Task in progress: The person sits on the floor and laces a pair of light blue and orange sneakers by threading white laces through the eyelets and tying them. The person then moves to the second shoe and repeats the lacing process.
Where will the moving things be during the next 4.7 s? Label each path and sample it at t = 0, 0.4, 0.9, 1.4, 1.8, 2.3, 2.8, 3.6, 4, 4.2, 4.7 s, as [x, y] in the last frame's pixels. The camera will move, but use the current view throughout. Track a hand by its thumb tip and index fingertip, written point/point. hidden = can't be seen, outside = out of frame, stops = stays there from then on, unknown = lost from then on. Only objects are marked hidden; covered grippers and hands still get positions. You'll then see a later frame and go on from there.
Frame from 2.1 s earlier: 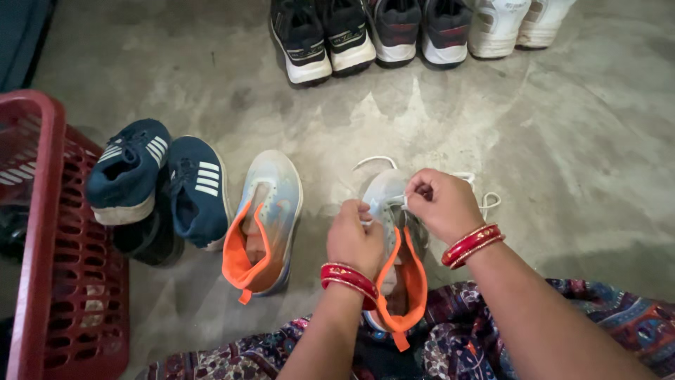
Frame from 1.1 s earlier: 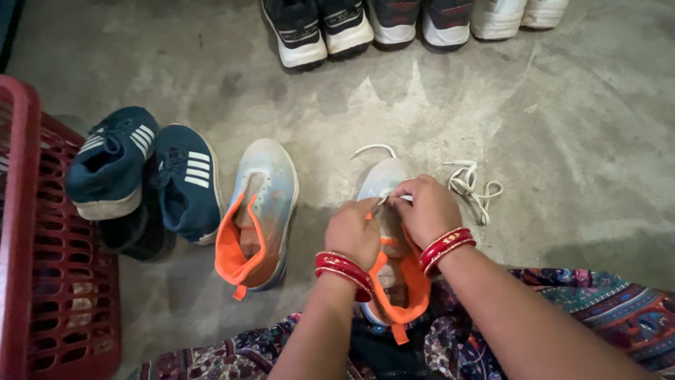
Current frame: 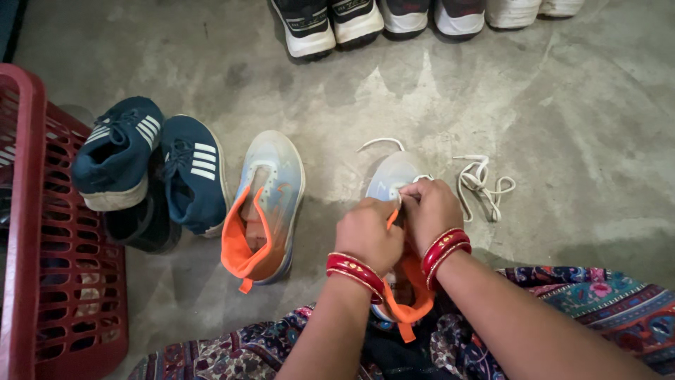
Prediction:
white shoelace: [416, 180] [415, 181] [411, 186] [415, 181] [402, 190] [403, 193] [399, 192] [404, 185] [402, 188] [397, 193] [396, 196]
left hand: [393, 225]/[397, 207] [392, 224]/[388, 192] [394, 232]/[389, 194] [388, 209]/[387, 197] [390, 204]/[383, 193] [392, 204]/[388, 195] [386, 200]/[387, 196] [384, 199]/[383, 190] [387, 202]/[388, 194] [387, 198]/[388, 194] [305, 187]/[299, 184]
right hand: [405, 197]/[406, 196] [403, 200]/[398, 196] [404, 203]/[399, 198] [410, 199]/[406, 193] [406, 198]/[402, 195] [406, 200]/[402, 197] [396, 204]/[394, 198] [403, 203]/[402, 196] [404, 203]/[401, 198] [401, 202]/[401, 198] [387, 216]/[429, 160]

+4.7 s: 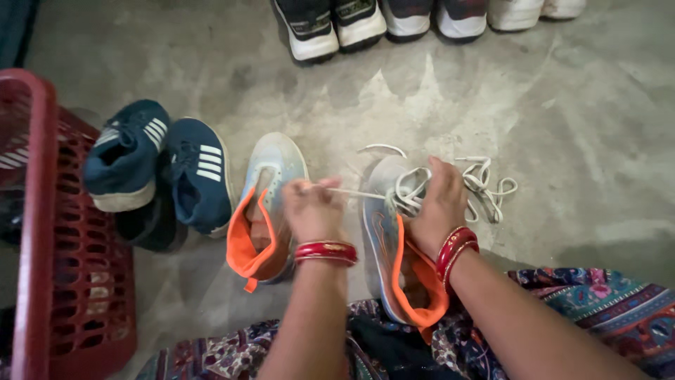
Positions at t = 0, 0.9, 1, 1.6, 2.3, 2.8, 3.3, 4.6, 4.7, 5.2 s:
white shoelace: [401, 192] [392, 203] [391, 204] [379, 205] [392, 201] [387, 200] [385, 202] [373, 226] [373, 210] [393, 205]
left hand: [313, 183]/[307, 180] [354, 218]/[355, 219] [335, 210]/[335, 210] [263, 198]/[268, 176] [379, 206]/[371, 206] [377, 204]/[374, 202] [367, 198]/[370, 199] [353, 212]/[336, 178] [327, 213]/[311, 184] [368, 203]/[370, 187]
right hand: [392, 212]/[434, 158] [400, 218]/[412, 177] [407, 218]/[421, 177] [415, 204]/[418, 187] [407, 211]/[400, 195] [399, 206]/[395, 197] [398, 211]/[391, 194] [390, 249]/[388, 249] [411, 219]/[408, 226] [413, 212]/[402, 202]

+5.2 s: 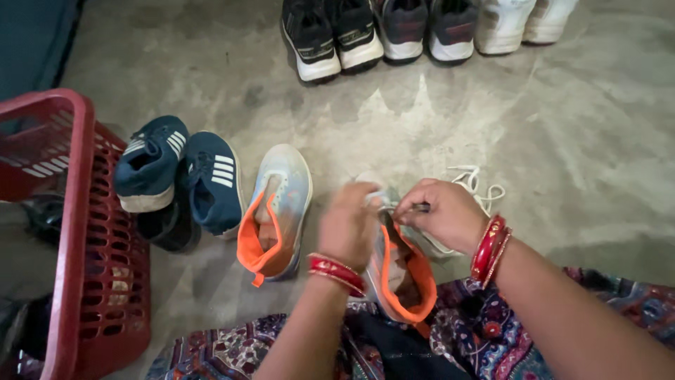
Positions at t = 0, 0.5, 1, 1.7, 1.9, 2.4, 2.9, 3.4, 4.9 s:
white shoelace: [392, 208] [389, 207] [388, 206] [390, 206] [390, 205] [393, 205] [390, 204] [395, 210] [417, 209]
left hand: [369, 205]/[370, 191] [389, 211]/[383, 207] [376, 212]/[373, 210] [393, 215]/[388, 215] [391, 213]/[388, 215] [396, 215]/[393, 214] [395, 212]/[395, 213] [393, 214]/[395, 216] [367, 257]/[355, 233]
right hand: [410, 215]/[401, 206] [401, 208]/[390, 195] [407, 214]/[406, 203] [414, 218]/[399, 210] [415, 218]/[400, 212] [417, 218]/[401, 211] [413, 211]/[403, 210] [408, 218]/[404, 212] [470, 186]/[464, 182]

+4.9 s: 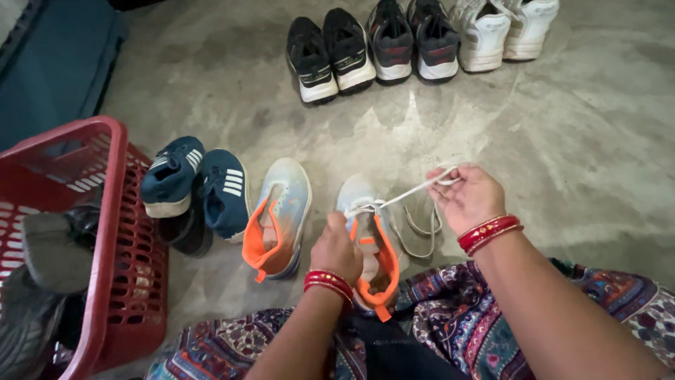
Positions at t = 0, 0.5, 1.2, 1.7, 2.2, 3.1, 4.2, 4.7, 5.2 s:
light blue and orange sneaker: [368, 245] [375, 249] [379, 249] [381, 251] [382, 252] [386, 251] [385, 248] [382, 255] [382, 255]
white shoelace: [393, 201] [386, 213] [398, 213] [390, 216] [384, 212] [396, 214] [395, 198] [380, 191] [371, 201]
left hand: [352, 245]/[341, 223] [357, 247]/[351, 225] [354, 239]/[352, 218] [362, 241]/[361, 221] [364, 239]/[360, 220] [371, 241]/[365, 225] [368, 219]/[363, 213] [382, 214]/[387, 217] [351, 203]/[352, 197]
right hand: [437, 179]/[433, 176] [409, 213]/[397, 212] [422, 194]/[422, 202] [398, 222]/[391, 211] [397, 217]/[391, 213] [404, 218]/[408, 225] [406, 174]/[411, 157] [387, 190]/[383, 158] [402, 190]/[390, 171]

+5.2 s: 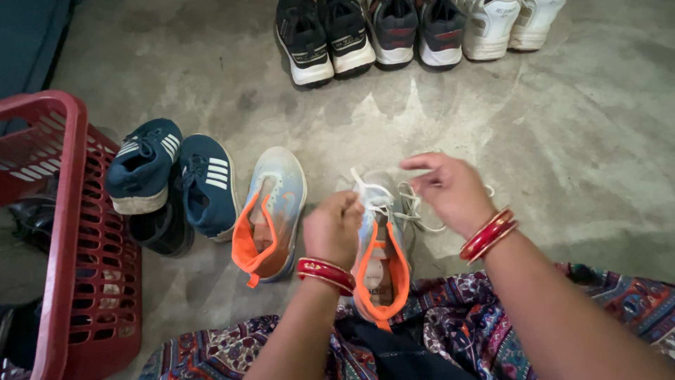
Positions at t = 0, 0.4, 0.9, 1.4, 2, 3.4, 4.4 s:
white shoelace: [380, 203] [377, 203] [387, 201] [442, 183] [461, 168] [406, 198] [370, 216]
left hand: [358, 204]/[358, 198] [309, 182]/[313, 180] [277, 186]/[277, 178] [445, 190]/[441, 186] [479, 219]/[448, 157] [379, 215]/[378, 215] [342, 222]/[337, 225]
right hand: [414, 190]/[400, 169] [416, 220]/[407, 201] [480, 138]/[475, 153] [444, 190]/[432, 173] [490, 154]/[454, 158] [396, 236]/[412, 182] [399, 228]/[392, 210]

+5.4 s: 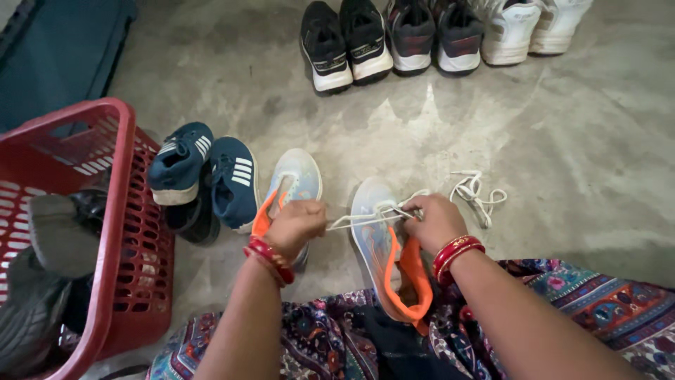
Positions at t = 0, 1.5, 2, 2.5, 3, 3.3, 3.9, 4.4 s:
light blue and orange sneaker: [389, 250] [385, 214] [385, 214] [385, 214] [393, 192] [391, 199] [379, 215] [374, 221]
white shoelace: [374, 216] [386, 168] [364, 132] [400, 181] [401, 178] [404, 177] [395, 186] [383, 190]
left hand: [333, 225]/[329, 231] [348, 151]/[352, 152] [337, 88]/[347, 90] [366, 190]/[352, 162] [389, 181]/[380, 160] [384, 178]/[379, 174] [362, 169]/[362, 167] [357, 165]/[345, 162]
right hand: [410, 224]/[407, 208] [418, 139]/[417, 139] [400, 104]/[381, 111] [432, 171]/[423, 161] [415, 171]/[419, 171] [420, 168]/[415, 173] [412, 182]/[412, 180] [408, 185]/[407, 193]

